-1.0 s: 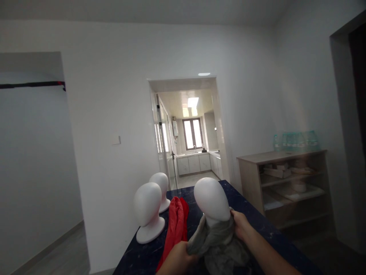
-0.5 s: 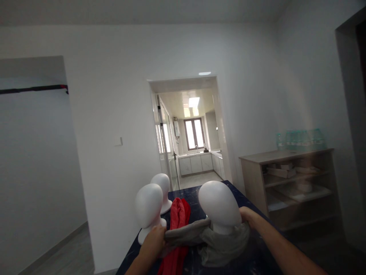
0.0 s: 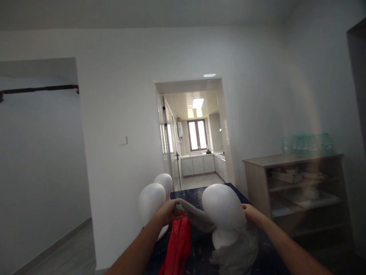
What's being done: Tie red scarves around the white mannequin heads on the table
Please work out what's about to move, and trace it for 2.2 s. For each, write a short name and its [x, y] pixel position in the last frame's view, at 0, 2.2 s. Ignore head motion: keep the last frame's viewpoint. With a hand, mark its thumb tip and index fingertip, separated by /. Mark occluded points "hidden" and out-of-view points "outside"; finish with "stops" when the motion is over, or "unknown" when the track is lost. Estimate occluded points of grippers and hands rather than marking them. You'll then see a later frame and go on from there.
right hand: [235, 215]/[235, 212] [222, 209]/[223, 185]

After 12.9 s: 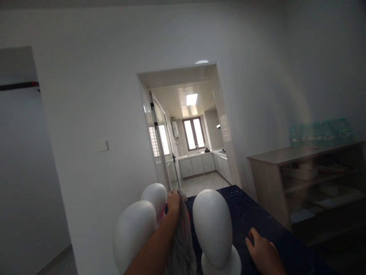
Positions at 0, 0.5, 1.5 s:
grey scarf: [182, 237] [163, 248] outside
left hand: [181, 185]/[180, 187] [153, 194]/[162, 195] outside/[178, 273]
right hand: [248, 238]/[249, 240] [257, 223]/[254, 224] [202, 236]/[199, 251]

